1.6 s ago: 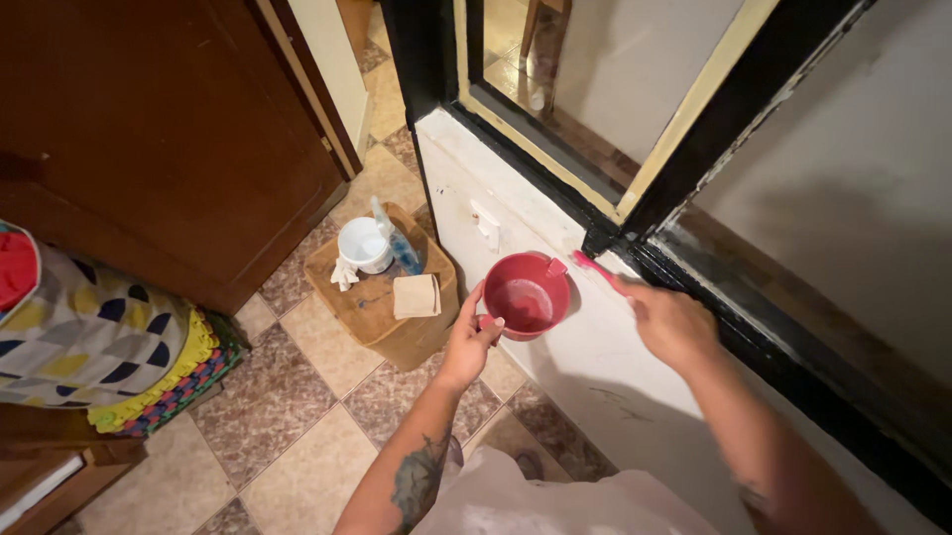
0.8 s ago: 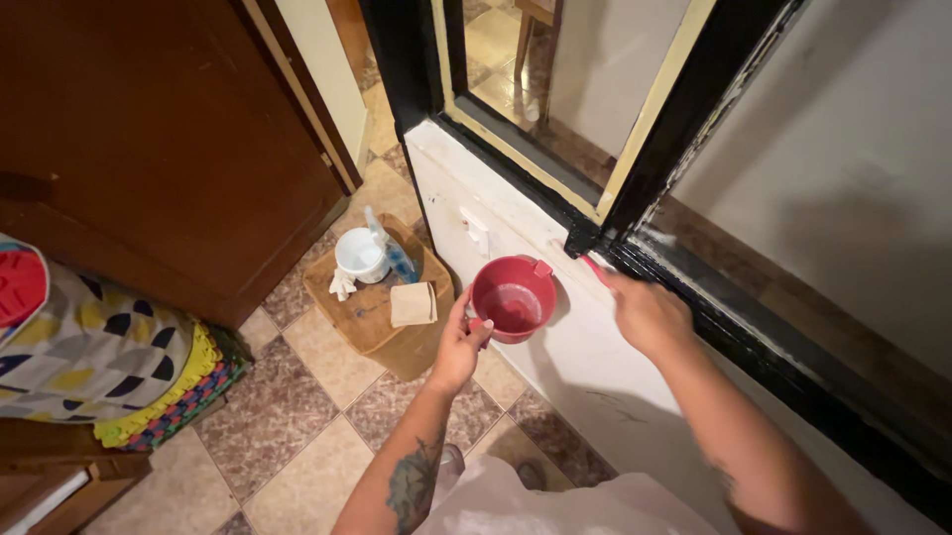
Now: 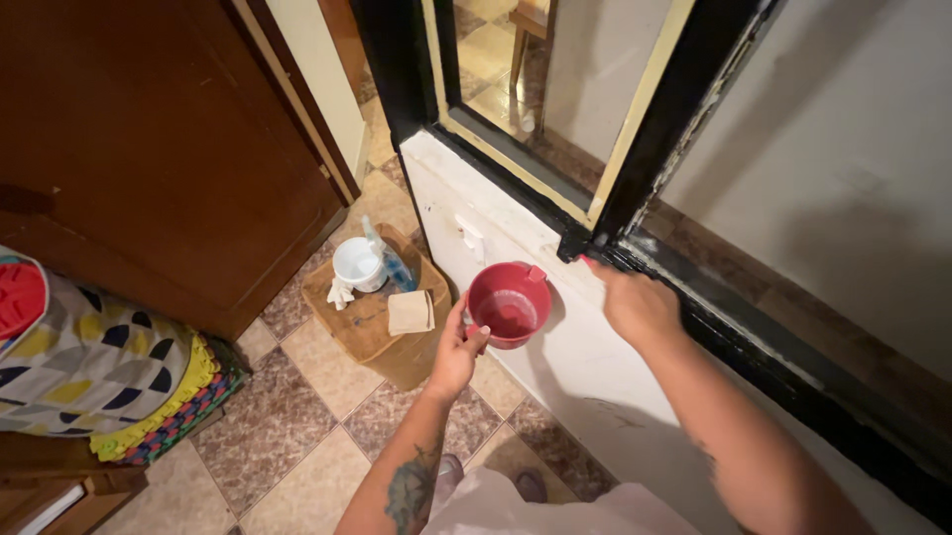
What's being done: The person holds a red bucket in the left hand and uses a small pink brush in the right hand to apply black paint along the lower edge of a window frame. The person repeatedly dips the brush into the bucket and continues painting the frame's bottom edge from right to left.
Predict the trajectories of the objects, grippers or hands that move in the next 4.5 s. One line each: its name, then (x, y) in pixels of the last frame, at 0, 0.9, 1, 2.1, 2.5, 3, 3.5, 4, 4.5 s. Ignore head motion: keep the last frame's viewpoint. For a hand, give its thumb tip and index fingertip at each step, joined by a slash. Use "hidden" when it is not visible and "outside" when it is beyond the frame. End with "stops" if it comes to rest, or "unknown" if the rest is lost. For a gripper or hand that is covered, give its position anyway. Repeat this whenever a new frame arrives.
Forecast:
small red plastic bucket: (509, 303) (508, 300) (507, 299) (503, 293) (467, 289) (483, 271) stops
small pink brush: (586, 260) (596, 264) (571, 249) (516, 289) (491, 301) (546, 255) (540, 241) (544, 259) (530, 238)
left hand: (488, 328)/(468, 291) (486, 324)/(468, 287) (484, 324)/(466, 287) (477, 319)/(462, 281) (440, 317)/(433, 268) (455, 295)/(442, 255) (457, 302)/(442, 262) stops
right hand: (618, 282)/(592, 269) (625, 291)/(599, 276) (599, 276)/(579, 262) (543, 307)/(527, 308) (516, 299)/(517, 318) (561, 288)/(559, 271) (547, 279)/(543, 255) (562, 302)/(553, 277) (543, 274)/(537, 253)

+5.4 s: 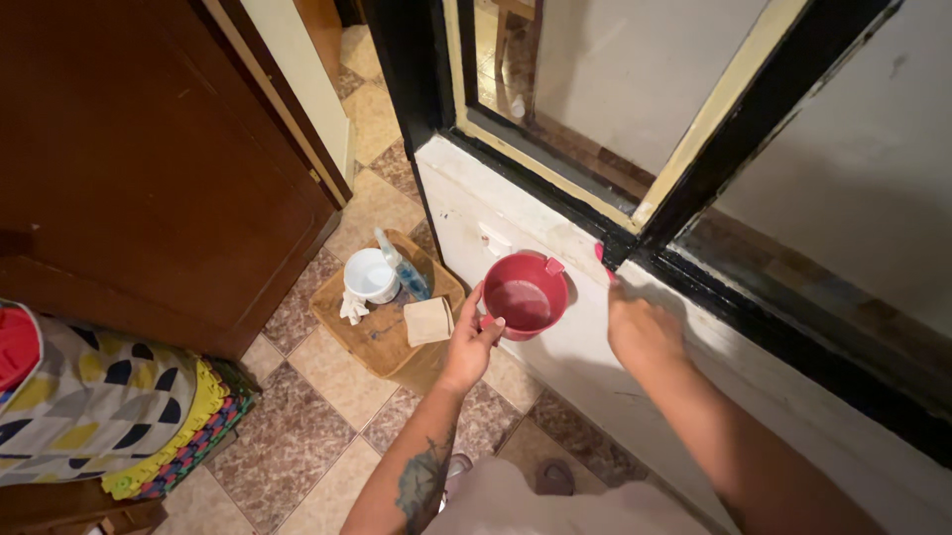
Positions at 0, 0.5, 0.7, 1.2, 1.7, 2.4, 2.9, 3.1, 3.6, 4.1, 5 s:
small red plastic bucket: (525, 294) (525, 294) (525, 294) (522, 293) (525, 297) (528, 299) (517, 291) (510, 281) (494, 269) stops
small pink brush: (607, 266) (598, 260) (580, 248) (610, 272) (578, 273) (596, 282) (577, 261) (543, 225) (556, 239) (543, 239) (555, 233)
left hand: (501, 321)/(482, 282) (502, 321)/(482, 283) (503, 321)/(480, 282) (501, 320)/(478, 282) (508, 326)/(480, 287) (512, 326)/(483, 289) (500, 319)/(475, 285) (492, 307)/(470, 273) (470, 292)/(453, 254) (470, 294)/(453, 255) (478, 300)/(457, 264)
right hand: (625, 316)/(621, 288) (613, 309)/(604, 280) (600, 296)/(591, 267) (635, 319)/(624, 289) (605, 320)/(589, 292) (626, 336)/(608, 303) (598, 309)/(587, 280) (555, 265)/(549, 241) (581, 282)/(571, 252) (562, 278)/(554, 255) (576, 275)/(565, 257)

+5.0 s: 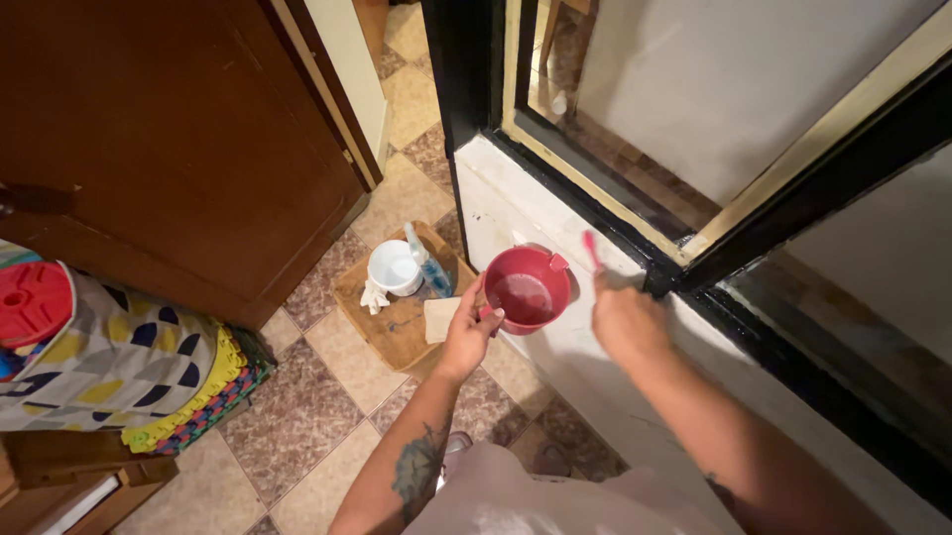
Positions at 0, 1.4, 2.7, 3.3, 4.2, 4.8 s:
small pink brush: (593, 254) (591, 248) (579, 250) (573, 254) (566, 223) (557, 259)
right hand: (612, 302)/(601, 279) (606, 284)/(599, 264) (595, 291)/(590, 266) (586, 296)/(579, 272) (579, 262)/(575, 240) (575, 312)/(566, 287)

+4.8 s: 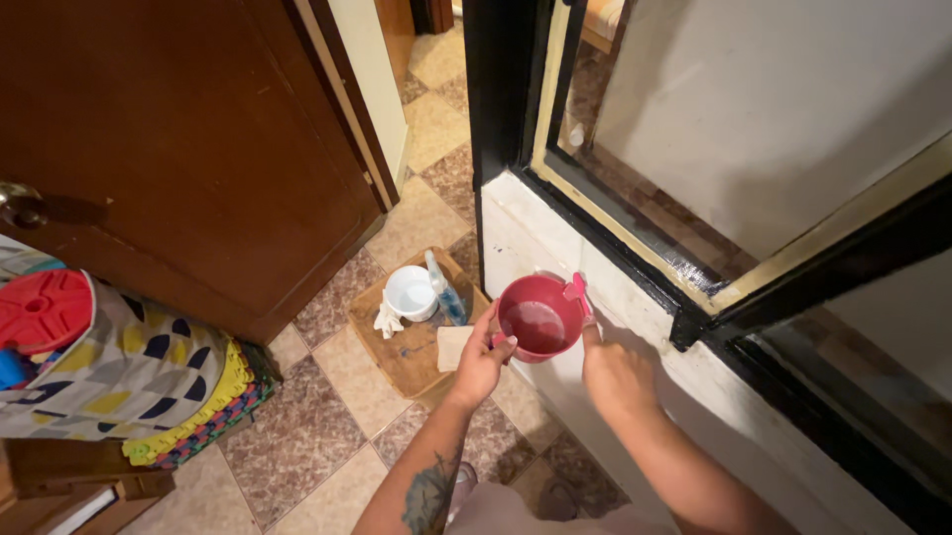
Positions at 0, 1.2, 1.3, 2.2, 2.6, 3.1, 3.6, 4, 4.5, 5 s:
small red plastic bucket: (540, 317) (534, 311) (534, 310) (532, 311) (530, 311) (530, 319) (527, 308) (522, 302) (518, 298) (512, 289)
small pink brush: (583, 299) (581, 282) (584, 254) (580, 275) (581, 274) (558, 319) (555, 317) (601, 266) (565, 274) (588, 251)
left hand: (515, 338)/(499, 298) (513, 331)/(494, 292) (512, 330)/(493, 289) (508, 331)/(490, 291) (509, 332)/(490, 291) (502, 349)/(486, 299) (499, 335)/(480, 290) (501, 325)/(476, 286) (501, 320)/(473, 282) (493, 310)/(470, 271)
right hand: (600, 355)/(591, 328) (599, 322)/(589, 299) (594, 292)/(588, 273) (593, 316)/(586, 293) (597, 315)/(587, 293) (585, 324)/(573, 323) (577, 323)/(562, 321) (620, 294)/(604, 277) (603, 304)/(576, 285) (612, 286)/(596, 268)

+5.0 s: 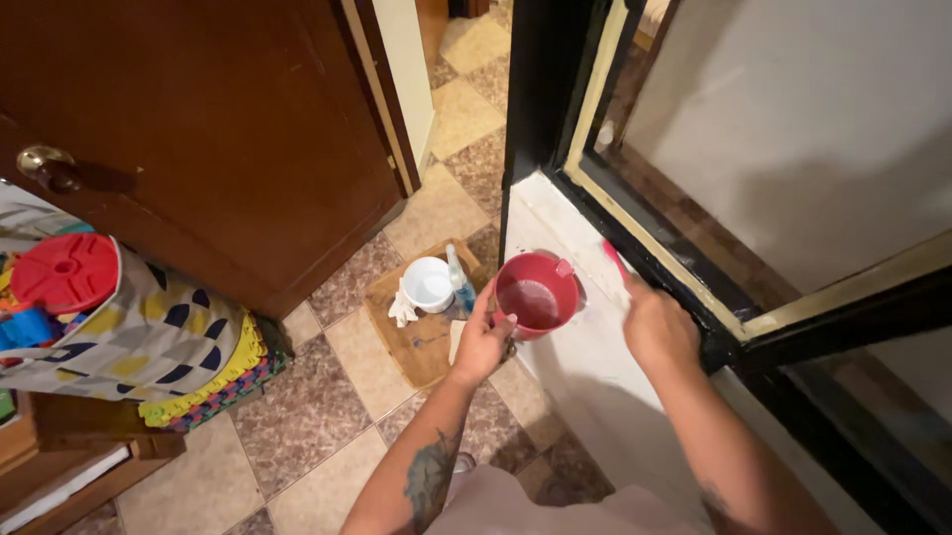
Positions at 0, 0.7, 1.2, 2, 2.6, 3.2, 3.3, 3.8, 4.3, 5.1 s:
small red plastic bucket: (535, 294) (534, 285) (532, 281) (519, 268) (519, 266) (515, 264) stops
small pink brush: (619, 263) (599, 253) (595, 264) (570, 232) (554, 225) (557, 230) (558, 229) (541, 204) (544, 211) (548, 221)
left hand: (514, 314)/(494, 272) (509, 302)/(498, 261) (506, 296)/(493, 259) (497, 287)/(479, 252) (496, 286)/(478, 249) (493, 280)/(476, 244) stops
right hand: (641, 302)/(625, 280) (610, 287)/(600, 274) (613, 306)/(602, 292) (592, 259)/(577, 246) (581, 250)/(562, 239) (586, 254)/(567, 247) (585, 255)/(569, 250) (559, 233)/(544, 222) (566, 239)/(548, 230) (576, 243)/(557, 241)

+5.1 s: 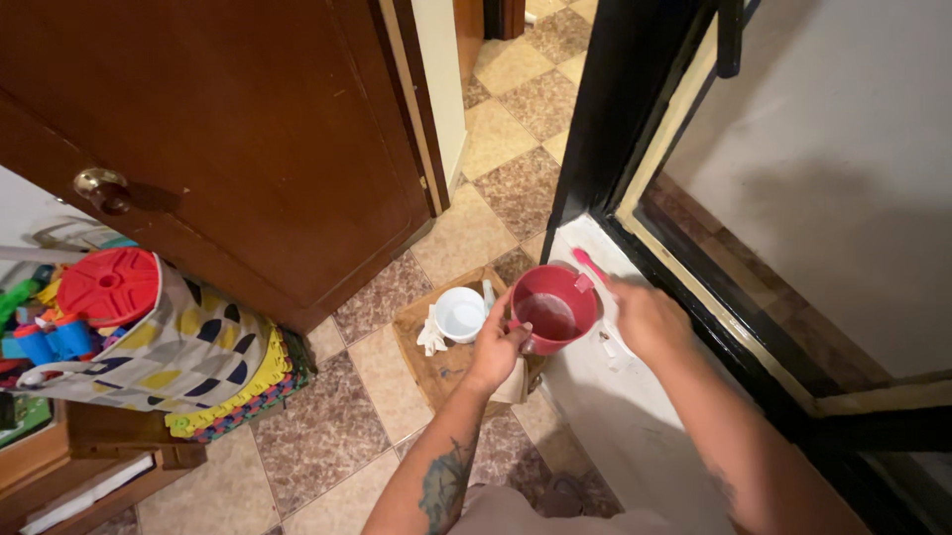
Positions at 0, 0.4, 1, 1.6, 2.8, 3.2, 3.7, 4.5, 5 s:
small pink brush: (595, 269) (581, 253) (607, 243) (603, 235) (582, 247) (592, 238) (599, 234) (607, 238) (613, 247)
right hand: (625, 295)/(603, 289) (604, 289)/(590, 286) (625, 277)/(616, 267) (622, 261)/(615, 255) (592, 274)/(579, 264) (604, 268)/(593, 259) (614, 264)/(604, 254) (625, 266)/(614, 260) (626, 276)/(615, 269)

